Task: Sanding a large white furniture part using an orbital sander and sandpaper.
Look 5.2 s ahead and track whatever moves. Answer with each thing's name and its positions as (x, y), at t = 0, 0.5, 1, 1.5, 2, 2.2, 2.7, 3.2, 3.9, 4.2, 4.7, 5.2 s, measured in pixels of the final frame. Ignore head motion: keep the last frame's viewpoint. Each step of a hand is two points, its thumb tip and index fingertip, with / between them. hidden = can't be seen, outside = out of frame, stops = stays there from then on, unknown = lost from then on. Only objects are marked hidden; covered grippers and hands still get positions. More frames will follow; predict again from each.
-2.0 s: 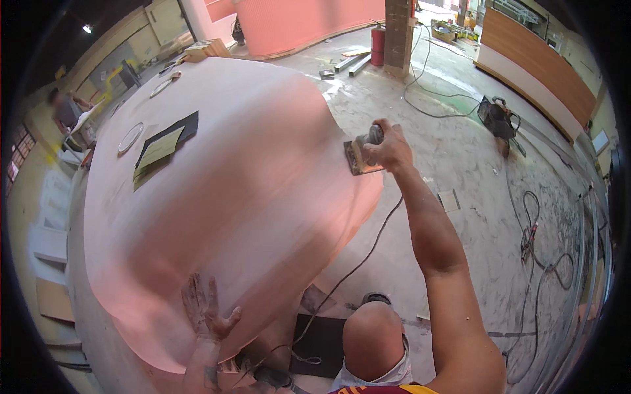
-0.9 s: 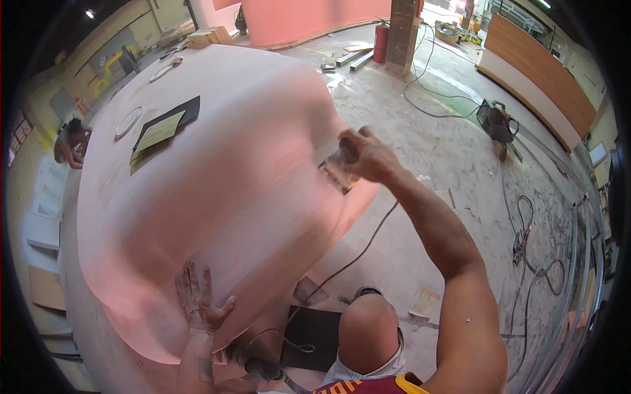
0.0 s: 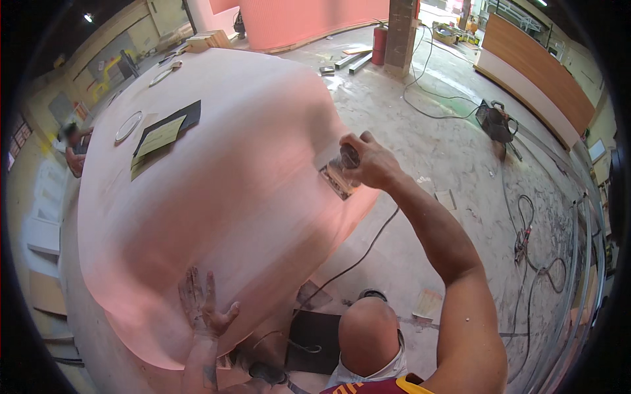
gray and orange electric sander: (342, 170) (333, 166) (352, 163) (333, 184) (332, 166) (315, 207) (363, 150) (328, 192) (340, 221) (363, 183) (341, 172) (336, 160)
right hand: (351, 172)/(348, 142) (331, 166)/(333, 140) (349, 161)/(358, 137) (340, 186)/(336, 158) (330, 168)/(332, 141) (314, 212)/(313, 183) (361, 149)/(370, 127) (327, 194)/(332, 165) (342, 240)/(349, 214) (365, 190)/(372, 166) (345, 170)/(347, 141) (337, 156)/(342, 133)

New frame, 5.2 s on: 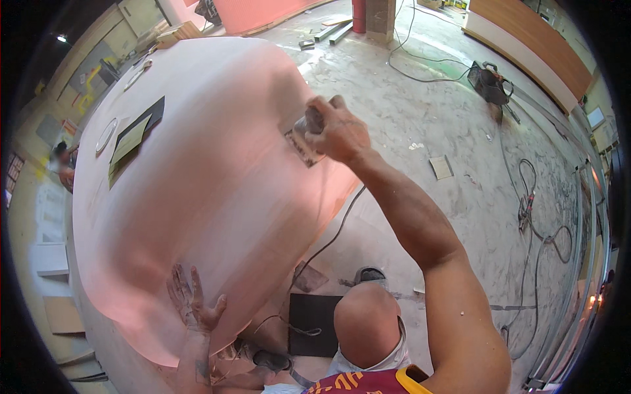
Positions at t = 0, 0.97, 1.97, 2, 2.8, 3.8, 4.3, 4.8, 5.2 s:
gray and orange electric sander: (309, 135) (309, 183) (337, 116) (340, 113) (319, 128) (394, 173) (346, 199) (374, 134) (348, 189)
left hand: (221, 296)/(192, 266) (223, 297)/(192, 266) (223, 298)/(193, 267) (223, 298)/(193, 267) (223, 298)/(194, 267) (339, 163)/(344, 136) (267, 198)/(266, 167) (261, 229)/(251, 189) unknown
right hand: (308, 130)/(312, 105) (317, 193)/(318, 159) (333, 121)/(334, 93) (334, 114)/(338, 88) (308, 130)/(315, 101) (400, 177)/(415, 164) (348, 219)/(367, 197) (378, 137)/(394, 121) (351, 201)/(368, 179)

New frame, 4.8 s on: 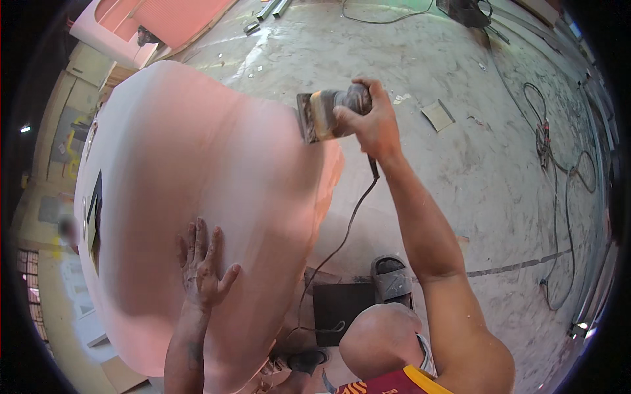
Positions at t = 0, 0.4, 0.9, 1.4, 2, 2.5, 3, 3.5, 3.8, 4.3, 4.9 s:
gray and orange electric sander: (331, 112) (316, 198) (273, 126) (295, 156) (307, 213) (310, 126) (317, 216) (353, 159) (340, 142) (297, 182) (346, 148)
right hand: (336, 115)/(353, 86) (325, 211)/(338, 178) (277, 130)/(281, 94) (304, 164)/(299, 128) (317, 228)/(323, 199) (319, 129)/(333, 96) (327, 232)/(347, 205) (361, 154)/(375, 150) (348, 148)/(368, 128) (309, 201)/(312, 166) (351, 153)/(369, 128)

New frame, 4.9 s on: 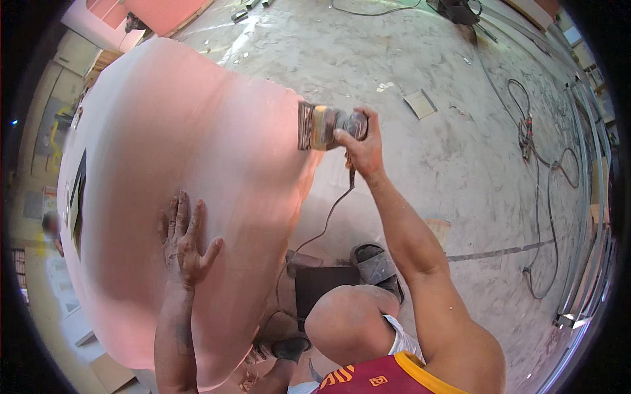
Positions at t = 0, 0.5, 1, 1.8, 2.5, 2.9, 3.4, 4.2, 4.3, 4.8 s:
gray and orange electric sander: (329, 127) (249, 96) (254, 144) (208, 177) (189, 236) (248, 92) (239, 96) (246, 90) (238, 100) (191, 213)
left hand: (221, 239)/(196, 200) (222, 227)/(199, 187) (215, 234)/(190, 202) (217, 283)/(189, 253) (208, 284)/(185, 258) stops
right hand: (334, 131)/(352, 109) (243, 98)/(240, 61) (266, 150)/(250, 113) (217, 172)/(190, 142) (187, 240)/(170, 211) (240, 93)/(235, 60) (237, 96)/(228, 67) (240, 86)/(231, 57) (233, 98)/(223, 67) (190, 206)/(175, 178)

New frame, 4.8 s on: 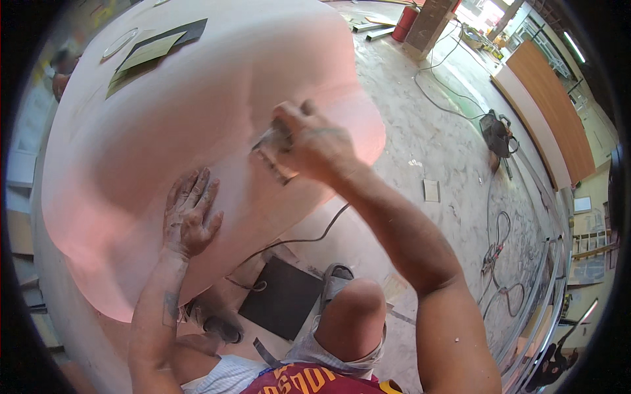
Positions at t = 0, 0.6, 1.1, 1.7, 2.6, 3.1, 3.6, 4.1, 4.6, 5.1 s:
gray and orange electric sander: (276, 151) (347, 114) (288, 175) (344, 147) (302, 174) (274, 202) (333, 154) (253, 212) (345, 157) (242, 217)
left hand: (218, 214)/(215, 179) (220, 214)/(217, 181) (214, 205)/(205, 176) (248, 213)/(232, 176) unknown
right hand: (282, 146)/(285, 117) (351, 110)/(358, 85) (288, 181)/(292, 143) (349, 142)/(364, 118) (294, 180)/(314, 146) (266, 215)/(275, 185) (334, 155)/(354, 128) (252, 230)/(256, 196) (345, 159)/(366, 133) (239, 241)/(234, 206)

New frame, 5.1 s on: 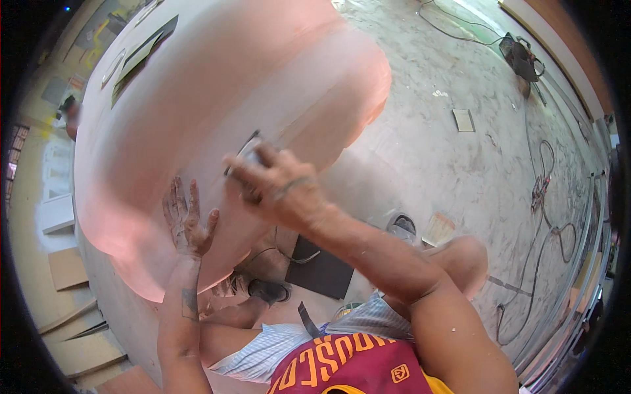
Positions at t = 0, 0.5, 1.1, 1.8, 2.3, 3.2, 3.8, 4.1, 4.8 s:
gray and orange electric sander: (249, 164) (341, 82) (268, 188) (268, 179) (327, 109) (357, 81) (219, 184) (297, 119) (276, 183)
left hand: (215, 211)/(192, 180) (216, 211)/(194, 180) (215, 209)/(193, 179) (216, 208)/(195, 179) (214, 206)/(195, 180) (211, 205)/(196, 179) (187, 204)/(173, 183) (192, 202)/(177, 183) (192, 203)/(174, 183)
right hand: (251, 189)/(237, 155) (341, 81)/(354, 50) (276, 222)/(263, 202) (274, 209)/(267, 185) (330, 108)/(344, 84) (359, 76)/(378, 56) (213, 210)/(196, 179) (299, 129)/(305, 90) (286, 217)/(276, 202)

